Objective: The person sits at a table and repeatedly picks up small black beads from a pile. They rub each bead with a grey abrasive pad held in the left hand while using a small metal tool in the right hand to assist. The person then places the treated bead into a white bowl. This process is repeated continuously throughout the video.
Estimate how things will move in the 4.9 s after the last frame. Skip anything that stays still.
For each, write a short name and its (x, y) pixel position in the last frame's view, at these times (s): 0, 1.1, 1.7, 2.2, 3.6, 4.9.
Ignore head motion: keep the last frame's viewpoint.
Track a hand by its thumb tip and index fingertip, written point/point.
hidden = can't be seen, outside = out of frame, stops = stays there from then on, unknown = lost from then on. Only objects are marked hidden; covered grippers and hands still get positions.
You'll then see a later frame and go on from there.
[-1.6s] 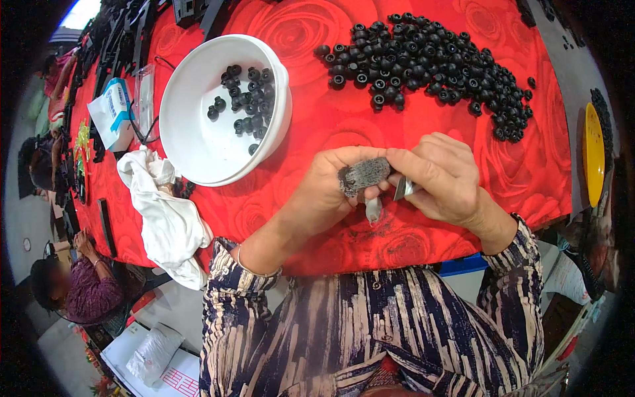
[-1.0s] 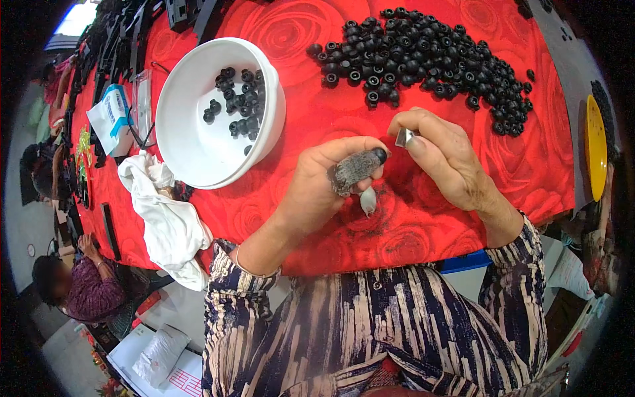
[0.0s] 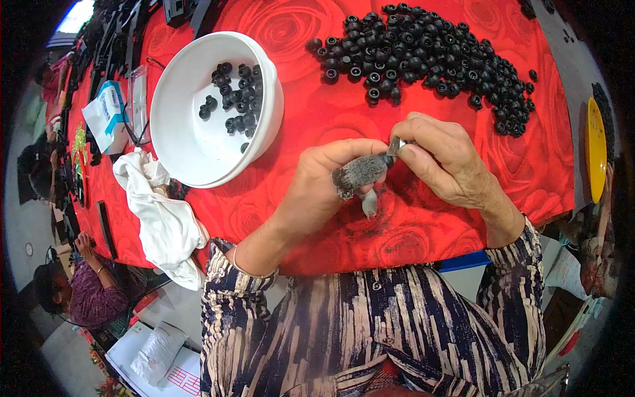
small metal scraper blade: (395, 147) (425, 156) (426, 202) (418, 208) (399, 148) (401, 142)
black bead: (388, 160) (394, 158) (398, 188) hidden (389, 158) (389, 155)
left hand: (374, 168)/(391, 150) (387, 174)/(390, 148) (384, 182)/(397, 182) (379, 176)/(392, 154) (374, 167)/(390, 149) (371, 163)/(388, 146)
right hand: (405, 151)/(400, 143) (398, 171)/(403, 148) (404, 191)/(391, 170) (405, 181)/(398, 154) (410, 153)/(404, 144) (409, 149)/(404, 141)

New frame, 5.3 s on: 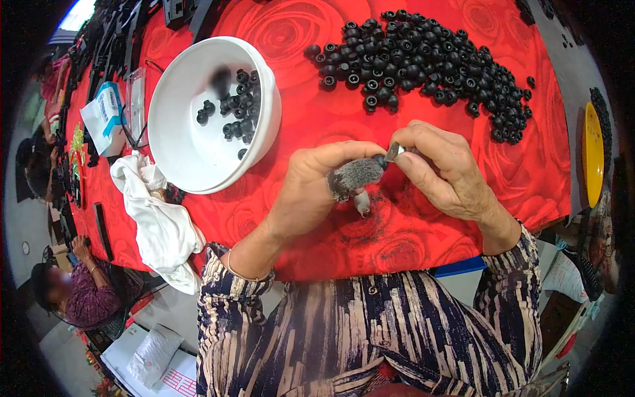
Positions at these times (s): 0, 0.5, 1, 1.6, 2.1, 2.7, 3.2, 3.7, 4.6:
small metal scraper blade: (394, 152) (392, 155) (427, 161) (409, 208) (425, 182) (411, 196) (431, 142) (435, 132) (429, 136)
black bead: (381, 162) (381, 163) (378, 164) (380, 166) (382, 167) (387, 165) (319, 132) hidden hidden
left hand: (363, 171)/(381, 154) (365, 169)/(383, 157) (362, 168)/(382, 155) (367, 175)/(385, 165) (366, 173)/(383, 153) (373, 162)/(389, 162) (308, 141)/(310, 121) (229, 143)/(210, 123) (361, 106)/(375, 104)
right hand: (402, 159)/(397, 151) (399, 163)/(396, 154) (406, 176)/(407, 148) (388, 191)/(385, 163) (399, 166)/(403, 143) (391, 176)/(389, 149) (410, 125)/(413, 122) (415, 117)/(420, 115) (408, 126)/(413, 119)

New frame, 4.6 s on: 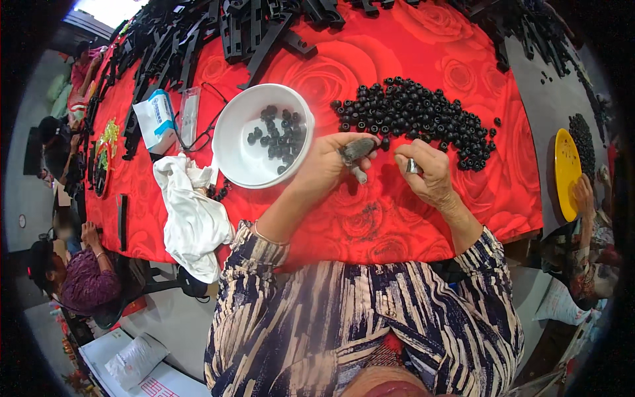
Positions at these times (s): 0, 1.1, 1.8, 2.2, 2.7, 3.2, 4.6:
small metal scraper blade: (412, 166) (405, 180) (411, 197) (407, 162) (389, 159) stops
black bead: (375, 144) (383, 175) (379, 168) stops
left hand: (367, 144)/(377, 143) (372, 172)/(385, 171) (372, 172)/(385, 166) (368, 170)/(381, 159) (370, 177)/(382, 160) (369, 175)/(383, 162) (368, 169)/(382, 162)
right hand: (398, 159)/(401, 154) (388, 183)/(381, 167) (387, 180)/(387, 163) (398, 172)/(393, 158) (394, 160)/(391, 157) stops

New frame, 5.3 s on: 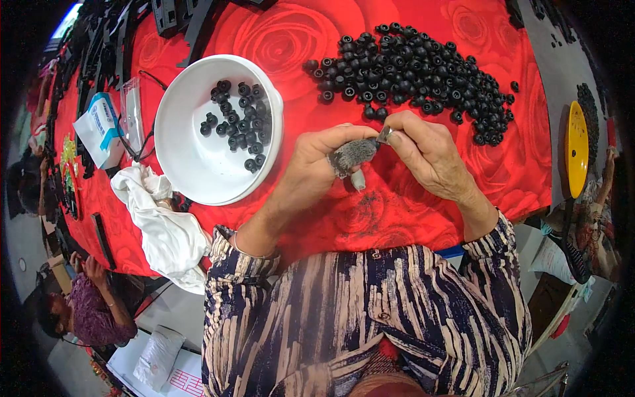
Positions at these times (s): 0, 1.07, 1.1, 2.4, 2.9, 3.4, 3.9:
small metal scraper blade: (384, 134) (391, 164) (398, 155) (407, 136) (389, 137) (388, 143) (388, 153)
black bead: (376, 142) (366, 136) (367, 136) (379, 142) (381, 145) (379, 150) (379, 155)
right hand: (392, 137)/(390, 132) (390, 167)/(388, 151) (392, 168)/(390, 149) (404, 146)/(398, 130) (397, 141)/(393, 133) (396, 146)/(393, 138) (396, 155)/(392, 148)

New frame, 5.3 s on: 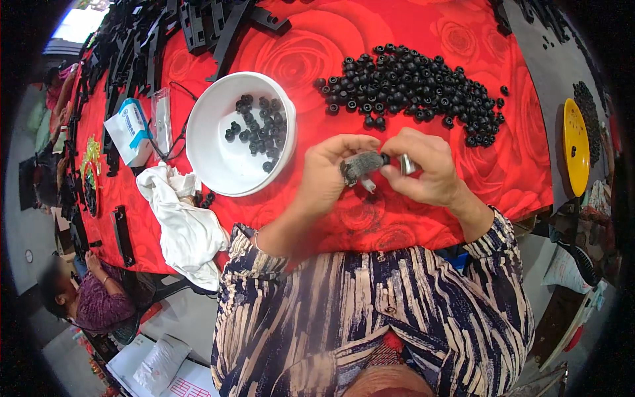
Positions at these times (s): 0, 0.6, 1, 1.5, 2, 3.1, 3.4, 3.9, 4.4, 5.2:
small metal scraper blade: (407, 164) (409, 193) (405, 177) (390, 148) (388, 150) (386, 151) (385, 169) (393, 171) (421, 158) (402, 141)
black bead: (384, 159) (379, 155) (376, 153) (382, 160) (383, 161) (383, 161) (378, 154) (357, 145) (331, 134) (234, 161)
left hand: (373, 160)/(378, 145) (373, 166)/(385, 156) (360, 156)/(373, 143) (367, 160)/(381, 150) (369, 162)/(381, 153) (369, 159)/(380, 152) (367, 157)/(378, 149) (367, 159)/(384, 159) (327, 150)/(323, 125) (359, 131)/(364, 114)
right hand: (389, 169)/(391, 153) (392, 180)/(386, 154) (395, 173)/(388, 154) (396, 150)/(391, 146) (394, 151)/(389, 148) (392, 153)/(389, 148) (391, 169)/(389, 165) (391, 173)/(384, 149) (400, 146)/(406, 144) (395, 136)/(404, 123)

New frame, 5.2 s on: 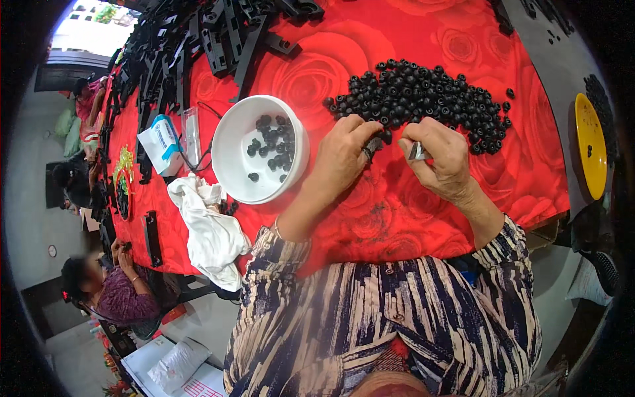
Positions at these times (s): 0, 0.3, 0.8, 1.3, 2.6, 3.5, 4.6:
small metal scraper blade: (417, 151) (433, 146) (426, 173) (436, 199) (411, 155) (414, 149) (411, 154)
black bead: (384, 135) (398, 133) (405, 163) (406, 164) (403, 161) (401, 155) (406, 162)
left hand: (381, 141)/(386, 125) (393, 143)/(392, 128) (390, 155)/(407, 156) (396, 170)/(410, 161) (392, 164)/(405, 155) (388, 157)/(402, 150) (392, 165)/(406, 158)
right hand: (411, 146)/(418, 133) (421, 148)/(421, 135) (411, 177)/(400, 152) (411, 179)/(412, 160) (417, 157)/(412, 154) stops

